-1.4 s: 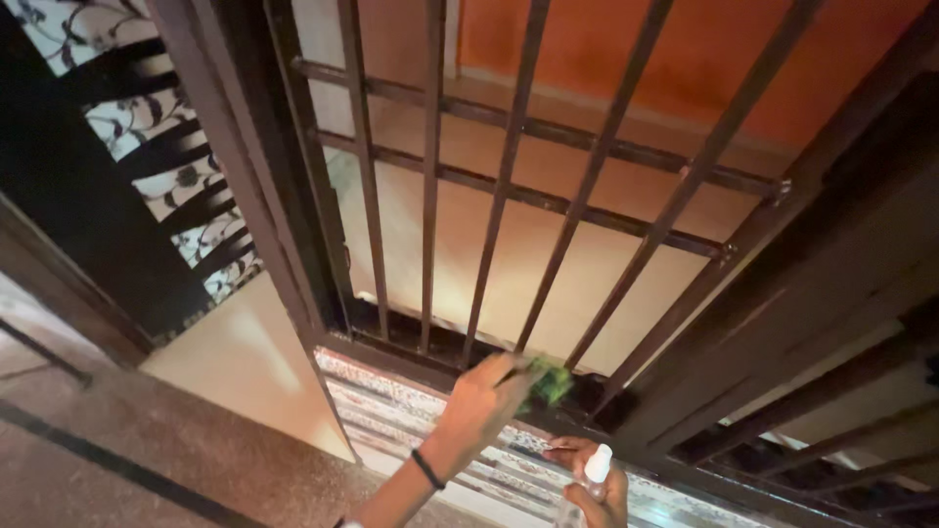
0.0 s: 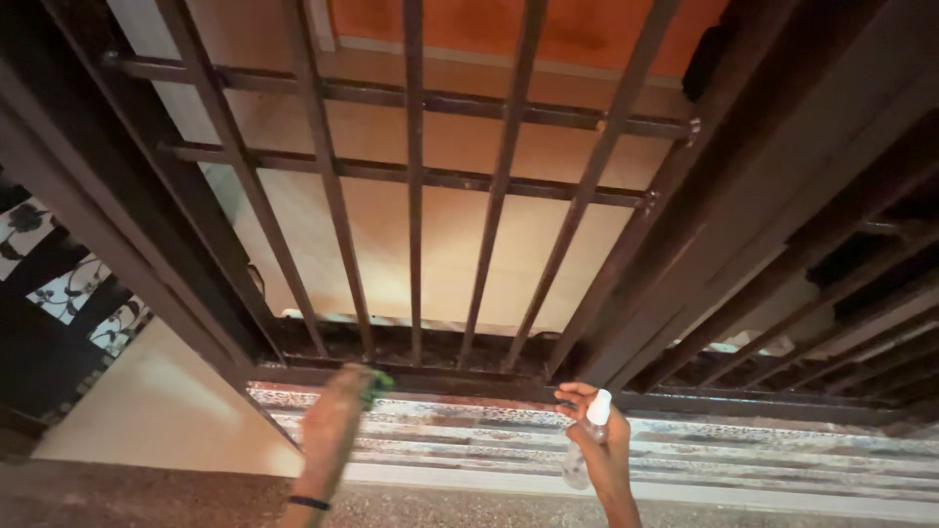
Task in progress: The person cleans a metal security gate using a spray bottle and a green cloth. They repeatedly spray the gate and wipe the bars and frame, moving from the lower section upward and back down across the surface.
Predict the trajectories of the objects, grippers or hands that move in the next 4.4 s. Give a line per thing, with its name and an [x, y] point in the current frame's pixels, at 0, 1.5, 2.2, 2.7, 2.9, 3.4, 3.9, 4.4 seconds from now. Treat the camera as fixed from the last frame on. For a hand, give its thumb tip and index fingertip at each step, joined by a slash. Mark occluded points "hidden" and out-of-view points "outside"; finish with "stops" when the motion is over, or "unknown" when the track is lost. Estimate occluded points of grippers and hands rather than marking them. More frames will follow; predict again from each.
green patterned cloth: [376, 384] [379, 359] [408, 360] [491, 379] [418, 373] [453, 370] [323, 366] [425, 374]
clear spray bottle with white nozzle: [588, 434] [535, 416] [512, 421] [506, 422] [510, 420] [512, 420] [514, 420] [514, 413]
left hand: [359, 388]/[369, 374] [337, 381]/[365, 345] [399, 377]/[399, 360] [466, 401]/[476, 371] [376, 393]/[401, 360] [483, 402]/[483, 372] [302, 402]/[308, 358] [395, 393]/[399, 356]
right hand: [572, 427]/[574, 408] [515, 422]/[520, 369] [501, 430]/[511, 365] [501, 434]/[509, 369] [502, 432]/[509, 367] stops

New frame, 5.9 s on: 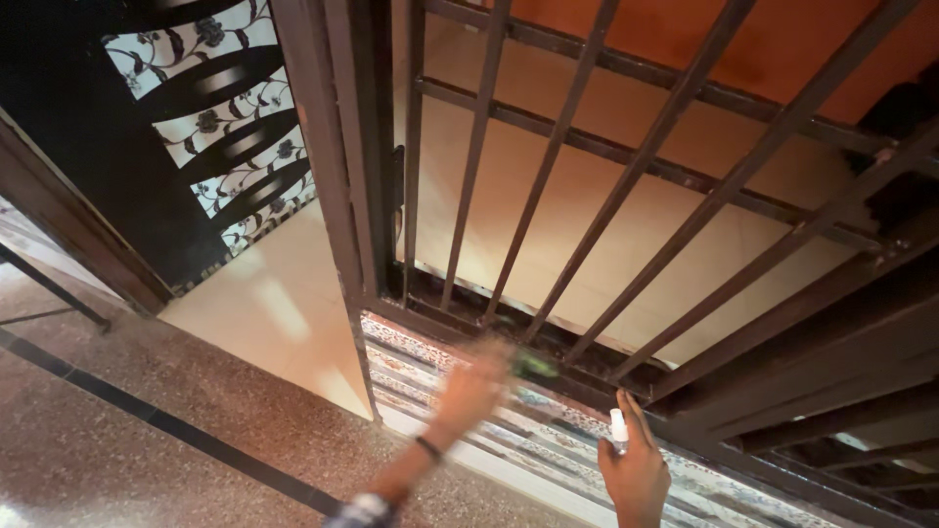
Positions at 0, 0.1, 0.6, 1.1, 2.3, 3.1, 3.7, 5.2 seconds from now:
green patterned cloth: [531, 364] [443, 327] [604, 401] [526, 346] [440, 331] [445, 337] [373, 321] [599, 413]
clear spray bottle with white nozzle: [619, 436] [619, 439] [622, 435] [617, 437] [625, 441] [630, 435] [632, 449] [665, 455]
left hand: [503, 382]/[508, 364] [440, 349]/[431, 316] [585, 420]/[580, 384] [538, 395]/[527, 358] [454, 353]/[451, 316] [441, 337]/[445, 323] [398, 341]/[396, 309] [574, 416]/[588, 390]
right hand: [603, 443]/[625, 392] [602, 445]/[625, 394] [603, 442]/[627, 395] [598, 448]/[620, 394] [604, 445]/[626, 392] [609, 443]/[631, 395] [613, 448]/[628, 404] [644, 454]/[654, 409]

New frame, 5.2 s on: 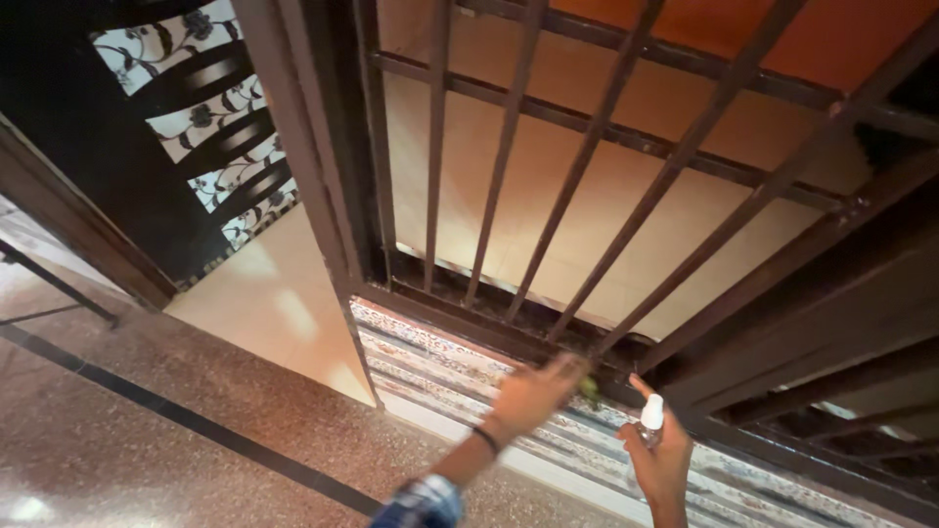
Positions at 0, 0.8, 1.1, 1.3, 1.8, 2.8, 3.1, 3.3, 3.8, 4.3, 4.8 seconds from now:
green patterned cloth: [585, 387] [405, 309] [391, 296] [393, 314] [472, 328] [366, 295] [396, 299] [393, 300] [409, 299] [581, 364] [588, 387]
clear spray bottle with white nozzle: [648, 427] [593, 413] [589, 393] [586, 387] [602, 409] [577, 397] [581, 399] [581, 399] [579, 401] [674, 449] [705, 487]
left hand: [561, 390]/[575, 365] [381, 324]/[387, 293] [393, 299]/[393, 273] [386, 315]/[384, 286] [465, 335]/[469, 323] [349, 306]/[351, 285] [371, 312]/[381, 288] [380, 295]/[386, 279] [403, 310]/[410, 285] [587, 380]/[597, 366] [600, 408]/[607, 393]
right hand: [628, 426]/[639, 382] [580, 419]/[600, 377] [576, 401]/[596, 362] [572, 395]/[595, 349] [588, 413]/[603, 365] [564, 410]/[596, 364] [567, 412]/[597, 366] [567, 410]/[598, 366] [566, 409]/[592, 355] [649, 445]/[669, 407] [681, 481]/[698, 442]

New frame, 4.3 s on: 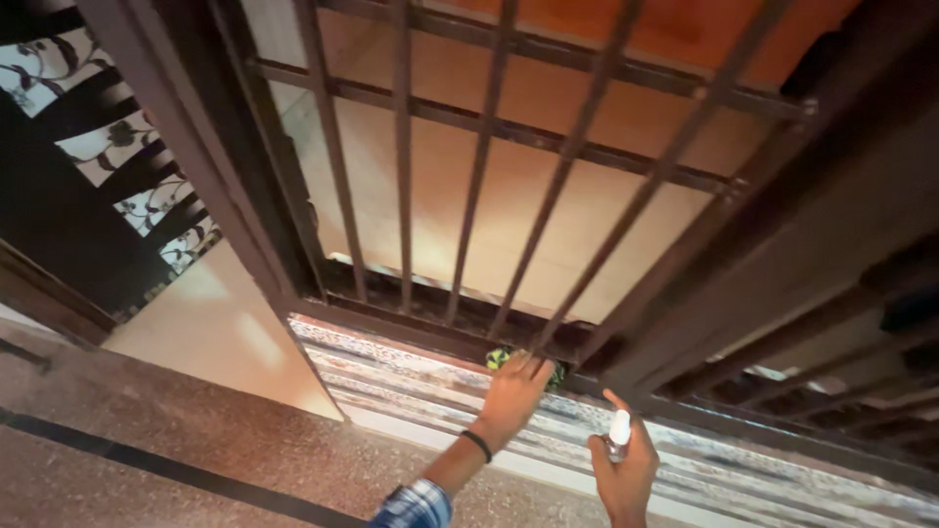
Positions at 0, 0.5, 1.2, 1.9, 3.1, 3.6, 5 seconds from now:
green patterned cloth: [525, 365] [529, 388] [597, 370] [444, 372] [358, 352] [326, 331] [344, 337]
clear spray bottle with white nozzle: [618, 439] [651, 473] [658, 472] [625, 440] [506, 394] [522, 404] [561, 402]
left hand: [533, 380]/[541, 365] [542, 407]/[548, 391] [598, 390]/[596, 360] [466, 372]/[455, 342] [356, 344]/[350, 328] [318, 341]/[314, 303] [346, 345]/[356, 316]
right hand: [595, 438]/[610, 397] [629, 470]/[640, 429] [639, 474]/[643, 434] [600, 437]/[605, 407] [490, 401]/[494, 366] [512, 418]/[530, 363] [544, 410]/[556, 363]

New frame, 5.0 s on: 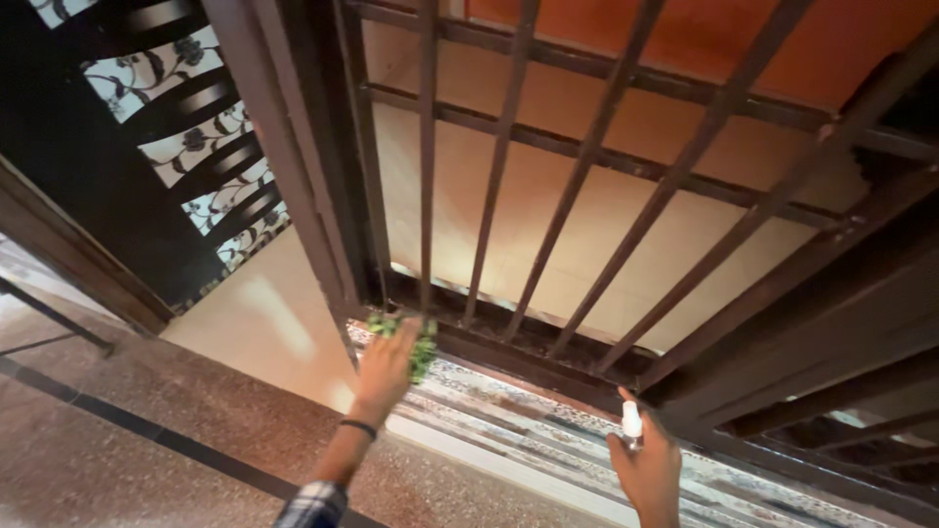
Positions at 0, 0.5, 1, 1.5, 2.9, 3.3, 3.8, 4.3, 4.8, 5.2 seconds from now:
green patterned cloth: [412, 345] [577, 389] [477, 363] [410, 333] [639, 437] [653, 309] [596, 373] [578, 307] [567, 176] [507, 325]
clear spray bottle with white nozzle: [631, 430] [643, 441] [640, 455] [727, 474] [740, 507] [693, 503] [677, 470] [668, 403] [640, 346] [634, 340]
left hand: [413, 353]/[425, 325] [568, 414]/[596, 391] [481, 371]/[496, 358] [411, 350]/[437, 336] [640, 442]/[653, 413] [645, 321]/[643, 301] [573, 372]/[586, 348] [569, 323]/[573, 303] [552, 205]/[560, 171] [513, 329]/[505, 308]
right hand: [612, 436]/[627, 390] [626, 441]/[637, 402] [620, 451]/[631, 415] [621, 436]/[637, 402] [717, 504]/[721, 461] [674, 505]/[676, 464] [656, 456]/[647, 428] [661, 386]/[661, 334] [630, 332]/[634, 319] [621, 325]/[624, 320]

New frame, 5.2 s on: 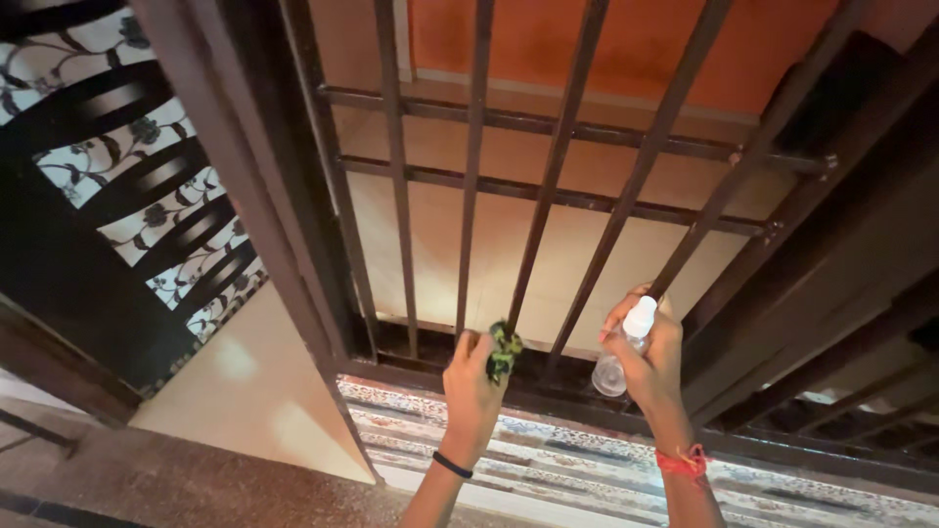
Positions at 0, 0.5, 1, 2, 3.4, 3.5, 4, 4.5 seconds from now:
green patterned cloth: [502, 352] [466, 206] [421, 330] [309, 201] [379, 324] [380, 347] [370, 259] [386, 291]
clear spray bottle with white nozzle: [624, 349] [627, 345] [618, 347] [619, 345] [638, 345] [633, 342] [642, 361] [634, 350]
left hand: [508, 355]/[498, 336] [472, 234]/[454, 206] [426, 330]/[415, 305] [325, 210]/[295, 186] [391, 332]/[373, 319] [394, 346]/[374, 348] [374, 247]/[350, 245] [386, 297]/[370, 282]
right hand: [610, 337]/[611, 332] [612, 329]/[617, 327] [603, 335]/[609, 331] [600, 339]/[606, 334] [630, 331]/[635, 327] [623, 330]/[625, 326] [632, 347]/[636, 341] [620, 335]/[626, 331]

